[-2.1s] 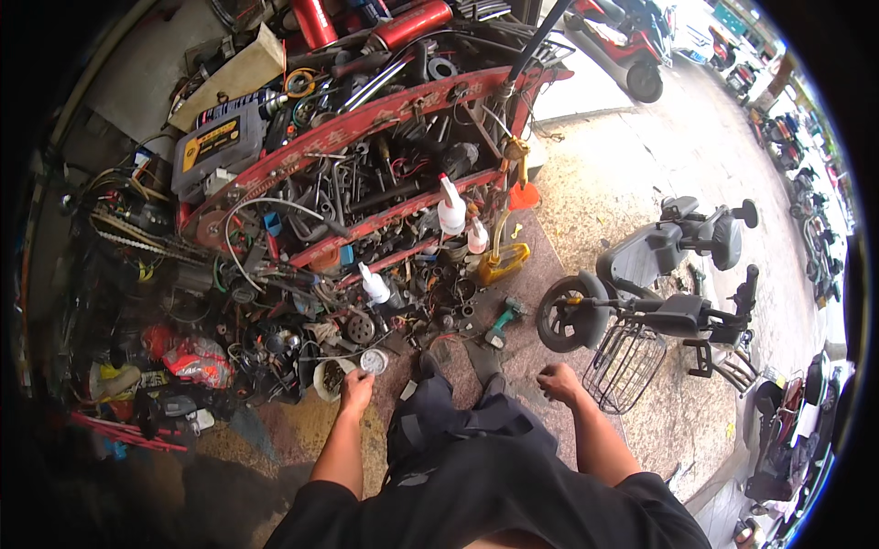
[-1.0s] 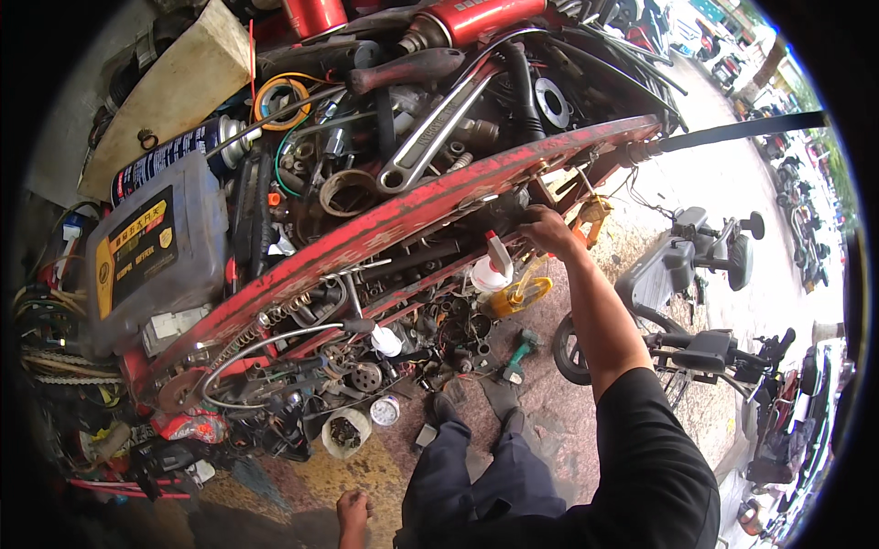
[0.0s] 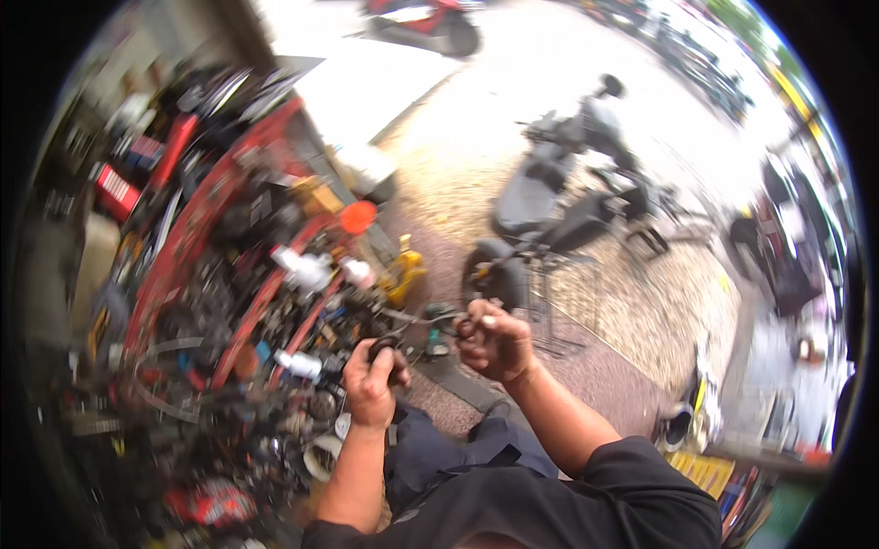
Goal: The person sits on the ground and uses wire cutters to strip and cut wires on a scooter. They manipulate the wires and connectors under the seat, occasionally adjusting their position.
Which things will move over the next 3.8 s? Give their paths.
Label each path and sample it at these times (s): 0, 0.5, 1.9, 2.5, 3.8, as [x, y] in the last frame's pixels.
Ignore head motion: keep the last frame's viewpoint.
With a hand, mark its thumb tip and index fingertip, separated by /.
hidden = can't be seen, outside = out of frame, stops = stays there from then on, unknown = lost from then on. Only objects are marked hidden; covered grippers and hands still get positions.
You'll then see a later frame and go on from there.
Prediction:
black-handled scissors: [419, 327] [640, 359] [736, 264] [717, 193] [647, 119]
left hand: [384, 350]/[389, 346] [633, 359]/[632, 357] [721, 254]/[719, 256] [707, 189]/[708, 192] [616, 145]/[612, 148]
right hand: [490, 320]/[479, 317] [637, 363]/[651, 353] [736, 260]/[727, 258] [718, 188]/[709, 190] [643, 118]/[641, 121]

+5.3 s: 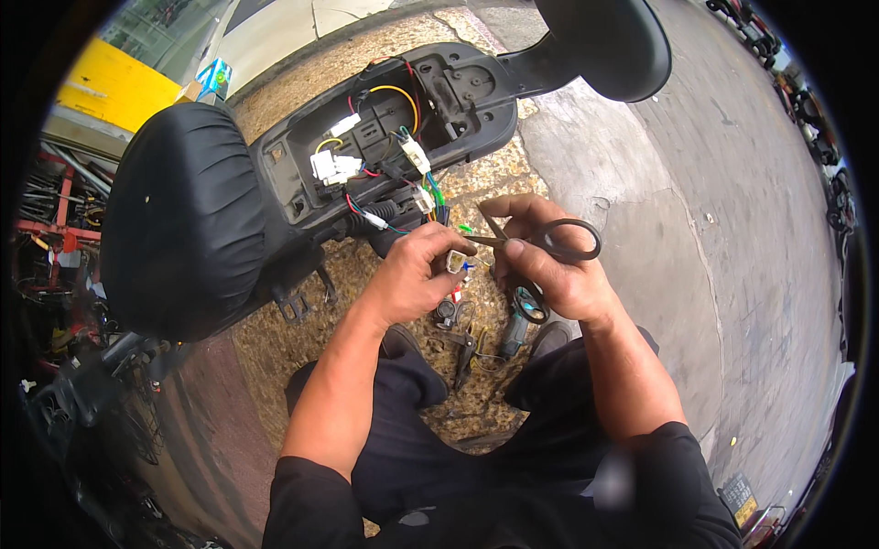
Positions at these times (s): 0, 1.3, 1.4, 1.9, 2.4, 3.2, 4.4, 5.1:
black-handled scissors: [529, 250] [500, 265] [496, 264] [488, 268] [482, 272] [476, 271] [461, 258] [471, 265]
white plastic wire connector: [455, 262] [446, 254] [447, 254] [446, 256] [447, 262] [448, 265] [402, 236] [421, 238]
left hand: [458, 277]/[466, 254] [469, 263]/[459, 250] [466, 263]/[458, 248] [457, 263]/[456, 251] [454, 263]/[457, 251] [460, 265]/[461, 253] [420, 230]/[433, 209] [443, 247]/[433, 233]
right hand: [509, 247]/[488, 210] [474, 266]/[476, 257] [475, 268]/[480, 259] [472, 268]/[484, 262] [470, 274]/[480, 262] [466, 280]/[474, 261] [429, 242]/[431, 211] [439, 249]/[446, 212]

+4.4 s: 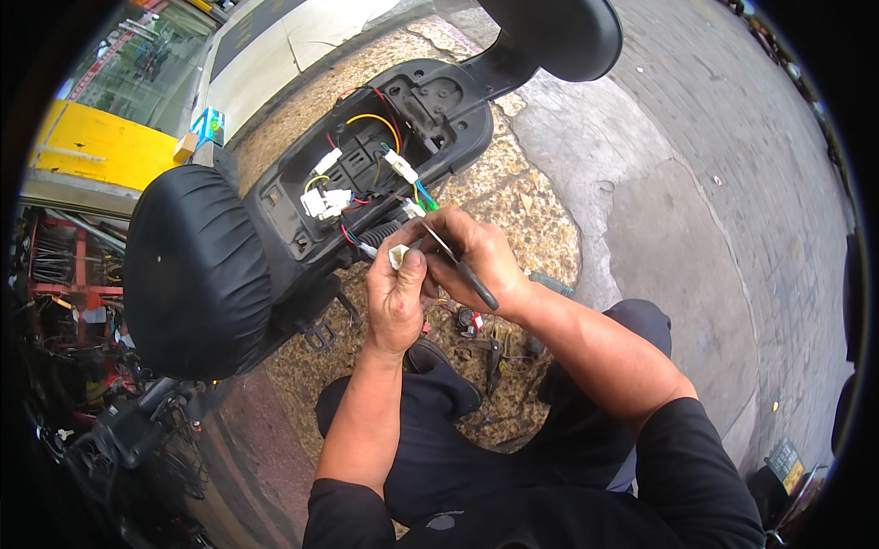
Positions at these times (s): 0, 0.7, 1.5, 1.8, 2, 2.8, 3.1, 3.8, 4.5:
black-handled scissors: [461, 268] [471, 273] [502, 245] [526, 257] [506, 274] [471, 270] [462, 274] [451, 289] [449, 297]
white plastic wire connector: [400, 257] [419, 255] [410, 259] [418, 264] [424, 270] [430, 277] [430, 278] [429, 280] hidden
left hand: [414, 248]/[426, 225] [441, 260]/[430, 248] [435, 267]/[423, 243] [447, 266]/[431, 259] [452, 270]/[439, 267] [454, 278]/[450, 260] [455, 277]/[448, 251] [452, 272]/[446, 264] [466, 277]/[457, 271]
right hand: [429, 257]/[425, 227] [439, 262]/[438, 226] [460, 237]/[462, 205] [475, 240]/[469, 230] [461, 280]/[455, 257] [459, 288]/[462, 279] [458, 293]/[450, 276] [453, 307]/[451, 282] [450, 309]/[448, 283]

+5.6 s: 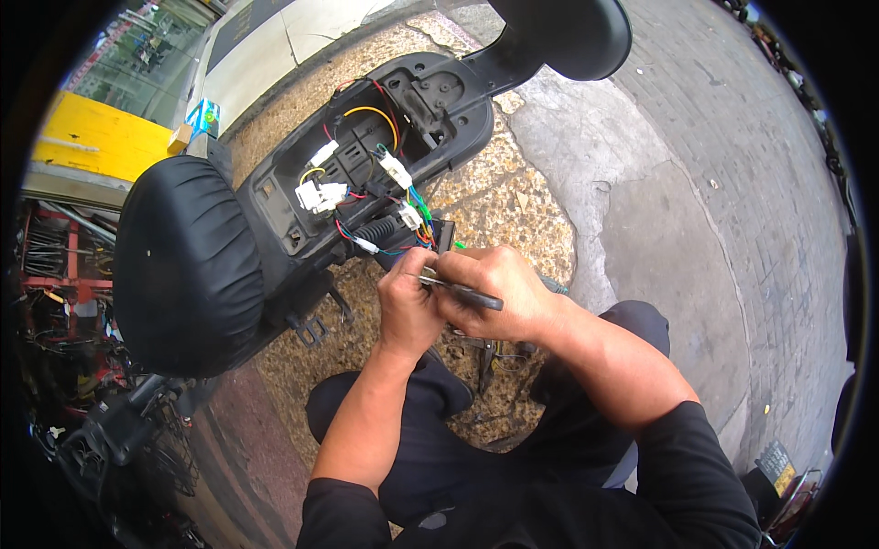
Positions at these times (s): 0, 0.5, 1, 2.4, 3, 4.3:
black-handled scissors: [455, 288] [472, 277] [485, 282] [459, 286] [454, 307] [482, 248]
white plastic wire connector: [427, 277] [423, 273] [435, 258] [427, 282] hidden [441, 267]
left hand: [454, 269]/[437, 263] [446, 268]/[434, 255] [425, 267]/[430, 253] [439, 282]/[435, 269] [449, 285]/[436, 273] [446, 272]/[447, 260]
right hand: [446, 304]/[453, 281] [441, 281]/[433, 245] [450, 274]/[441, 240] [452, 298]/[458, 281] [446, 311]/[446, 288] [462, 274]/[471, 264]

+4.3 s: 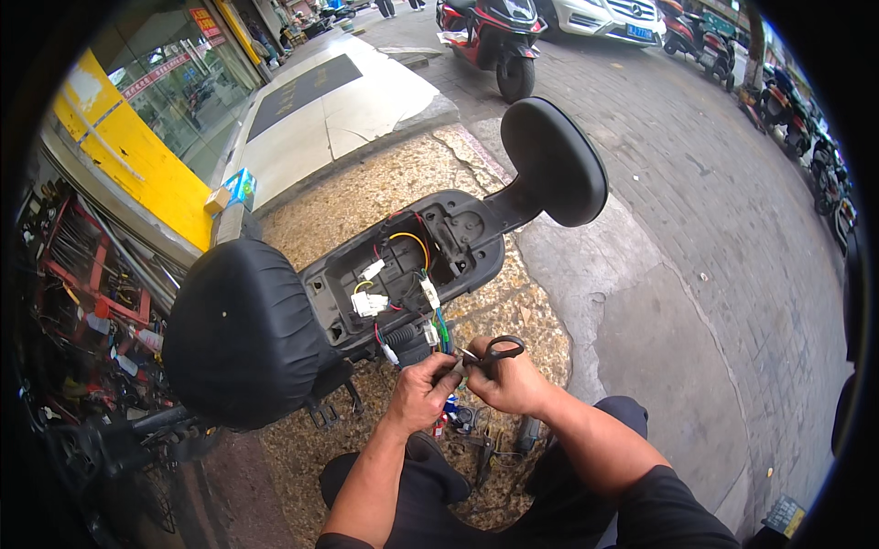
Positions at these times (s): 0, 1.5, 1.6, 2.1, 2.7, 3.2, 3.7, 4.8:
black-handled scissors: [489, 357] [497, 361] [496, 363] [484, 375] [469, 388] [484, 379] [493, 371] [494, 335]
right hand: [472, 376]/[479, 369] [480, 377]/[471, 368] [479, 379]/[474, 374] [475, 391]/[472, 381] [463, 403]/[457, 375] [464, 391]/[471, 380] [477, 388]/[474, 378] [466, 363]/[476, 367]

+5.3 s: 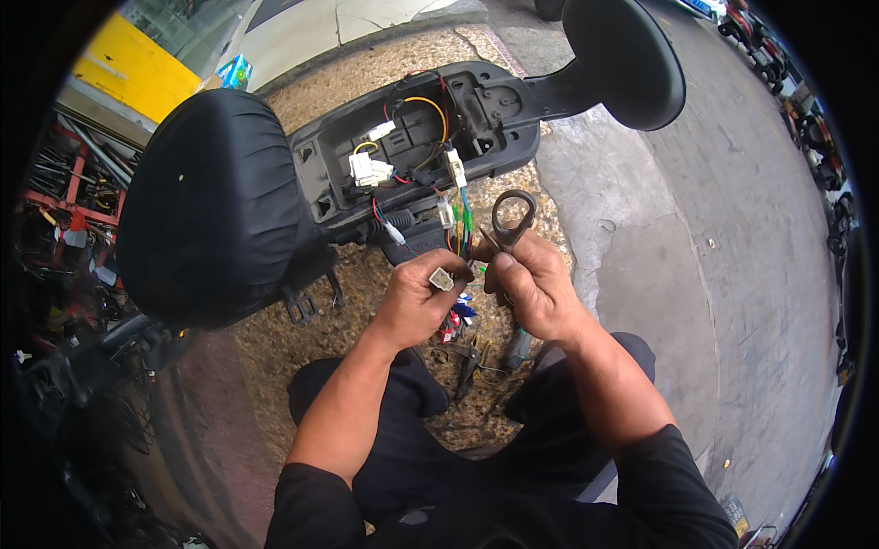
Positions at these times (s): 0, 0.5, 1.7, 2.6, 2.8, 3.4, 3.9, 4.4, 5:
black-handled scissors: [505, 240] [494, 241] [458, 268] [482, 222] [490, 256] [483, 220] [476, 233] [512, 256] [491, 286]
white plastic wire connector: [441, 279] [441, 283] [425, 265] [421, 267] [419, 265] [423, 267] [404, 262] [438, 281] [439, 297]
left hand: [462, 286]/[467, 275] [459, 286]/[460, 274] [448, 284]/[443, 266] [446, 267]/[432, 271] [445, 265]/[432, 269] [446, 271]/[437, 268] [424, 257]/[417, 261] [460, 280]/[443, 273] [472, 299]/[452, 278]
right hand: [496, 257]/[480, 253] [472, 280]/[479, 269] [453, 287]/[459, 265] [477, 244]/[478, 234] [478, 259]/[471, 234] [471, 227]/[480, 209] [456, 246]/[455, 247] [490, 275]/[484, 263] [487, 303]/[490, 293]

